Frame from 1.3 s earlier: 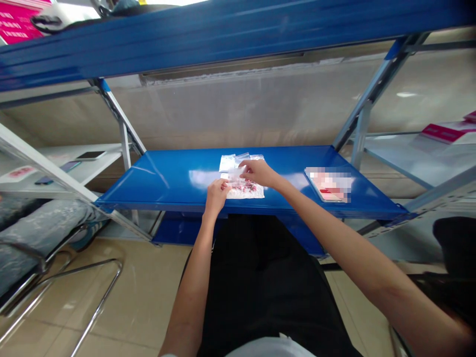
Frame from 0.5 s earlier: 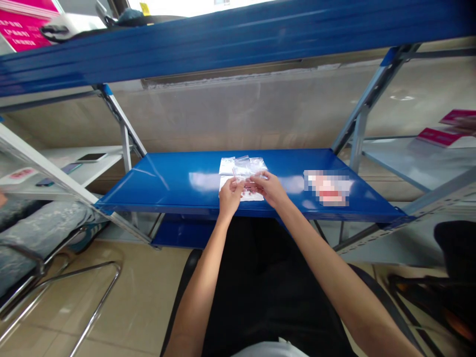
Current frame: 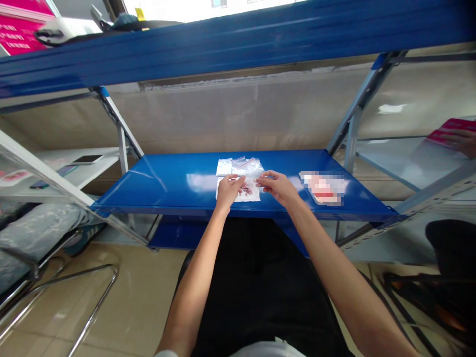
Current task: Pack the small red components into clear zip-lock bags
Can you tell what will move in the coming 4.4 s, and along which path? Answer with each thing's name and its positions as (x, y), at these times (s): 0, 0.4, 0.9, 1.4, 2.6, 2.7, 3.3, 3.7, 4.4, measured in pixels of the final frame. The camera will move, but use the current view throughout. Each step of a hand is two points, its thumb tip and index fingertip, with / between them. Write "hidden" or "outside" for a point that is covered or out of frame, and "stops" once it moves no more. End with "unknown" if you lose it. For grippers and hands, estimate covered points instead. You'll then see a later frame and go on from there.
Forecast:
clear zip-lock bag: (250, 180) (246, 162) (238, 163) stops
left hand: (244, 176)/(240, 176) (245, 174)/(243, 169) (235, 168)/(236, 164) (212, 176)/(215, 175) (210, 183)/(214, 182) (211, 183)/(214, 182) (210, 184)/(214, 181) (215, 179)/(217, 175) (234, 168)/(231, 166)

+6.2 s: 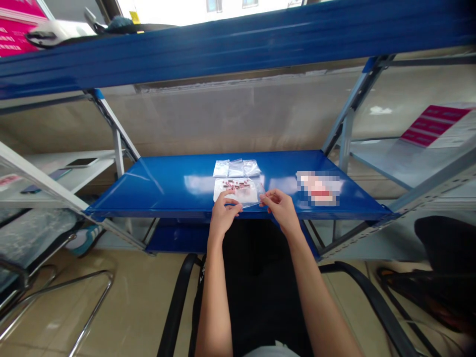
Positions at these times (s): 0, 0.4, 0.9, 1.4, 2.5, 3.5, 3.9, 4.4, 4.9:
clear zip-lock bag: (248, 192) (246, 201) (245, 204) (243, 205) (232, 193) (235, 200) (232, 199) (234, 201) (238, 201)
left hand: (241, 205)/(234, 192) (255, 209)/(246, 187) (253, 207)/(246, 192) (252, 209)/(244, 192) (239, 195)/(234, 182) (250, 193)/(243, 186) (245, 191)/(237, 184) (249, 194)/(242, 185) (256, 197)/(250, 189)
right hand: (259, 194)/(264, 198) (246, 201)/(253, 206) (249, 203)/(252, 209) (248, 205)/(250, 211) (250, 184)/(247, 185) (252, 178)/(247, 180) (253, 187)/(250, 187) (252, 181)/(254, 184) (246, 187)/(247, 190)

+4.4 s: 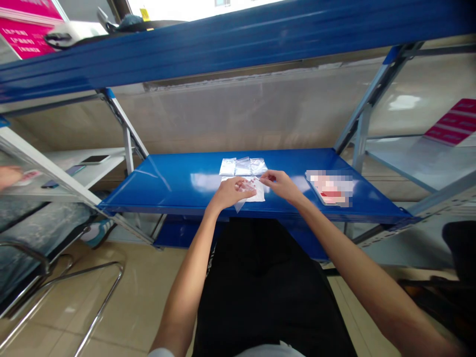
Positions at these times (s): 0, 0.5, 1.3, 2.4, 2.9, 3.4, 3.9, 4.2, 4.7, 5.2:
right hand: (259, 179)/(261, 182) (253, 186)/(253, 188) (257, 183)/(255, 184) (258, 189)/(257, 190) (257, 191)/(255, 192) (260, 187)/(258, 189) (248, 181)/(249, 185) (260, 183)/(258, 184) (257, 189)/(255, 190) (260, 185)/(259, 187)

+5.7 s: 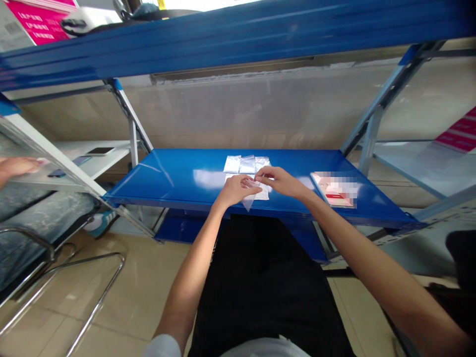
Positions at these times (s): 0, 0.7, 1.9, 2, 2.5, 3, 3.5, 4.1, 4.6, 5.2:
clear zip-lock bag: (248, 199) (247, 199) (247, 199) (247, 199) (248, 200) (246, 198) (246, 200) (253, 202) (264, 209) (265, 208)
left hand: (263, 190)/(257, 184) (260, 189)/(252, 182) (260, 191)/(253, 183) (262, 192)/(255, 183) (263, 192)/(256, 183) (259, 190)/(252, 182) (261, 192)/(254, 183) (270, 194)/(264, 183) (270, 195)/(266, 189) (265, 195)/(260, 194)
right hand: (256, 179)/(256, 182) (260, 189)/(258, 192) (262, 180)/(263, 182) (261, 177)/(262, 180) (262, 178)/(262, 182) (258, 191)/(256, 193) (261, 182)/(260, 185) (263, 199)/(265, 195) (269, 200)/(271, 199) (272, 196)/(275, 197)

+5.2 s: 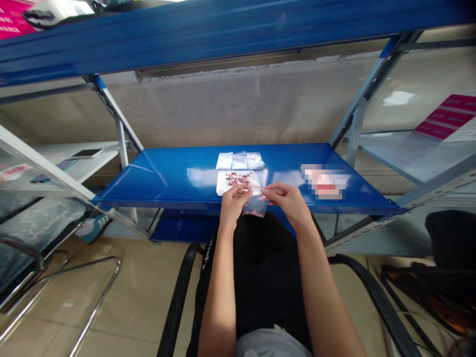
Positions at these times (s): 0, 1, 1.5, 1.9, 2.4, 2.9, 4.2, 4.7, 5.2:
clear zip-lock bag: (256, 202) (257, 201) (260, 197) (266, 199) (275, 196) (278, 189) (267, 183) stops
left hand: (255, 190)/(250, 189) (257, 190)/(256, 191) (256, 190)/(256, 190) (261, 190)/(263, 193) (269, 190)/(270, 192) (274, 179)/(275, 182) (228, 189)/(224, 187) (228, 171)/(230, 170) (251, 166)/(252, 163)
right hand: (262, 191)/(265, 191) (264, 192)/(264, 192) (265, 187)/(267, 192) (266, 189)/(267, 191) (270, 189)/(271, 193) (276, 179)/(279, 185) (263, 188)/(259, 186) (266, 167)/(263, 165) (264, 164)/(264, 161)

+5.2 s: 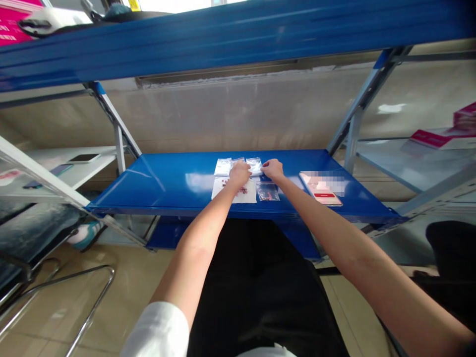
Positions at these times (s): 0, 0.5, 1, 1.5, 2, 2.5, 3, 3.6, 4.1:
clear zip-lock bag: (254, 167) (255, 165) (264, 178) (259, 196) (254, 200) (247, 202) (236, 202) stops
left hand: (250, 173)/(250, 169) (248, 170)/(249, 167) (257, 182)/(259, 181) (245, 195)/(248, 194) (259, 207)/(255, 184) (253, 205)/(246, 187) (243, 204)/(234, 190) (241, 205)/(232, 190) (250, 203)/(242, 189)
right hand: (263, 171)/(262, 168) (263, 168)/(263, 167) (268, 185)/(273, 180) (269, 196)/(274, 197) (256, 199)/(260, 201) (250, 199)/(252, 203) (249, 189)/(250, 188) (246, 190)/(246, 190) (242, 193)/(243, 191)

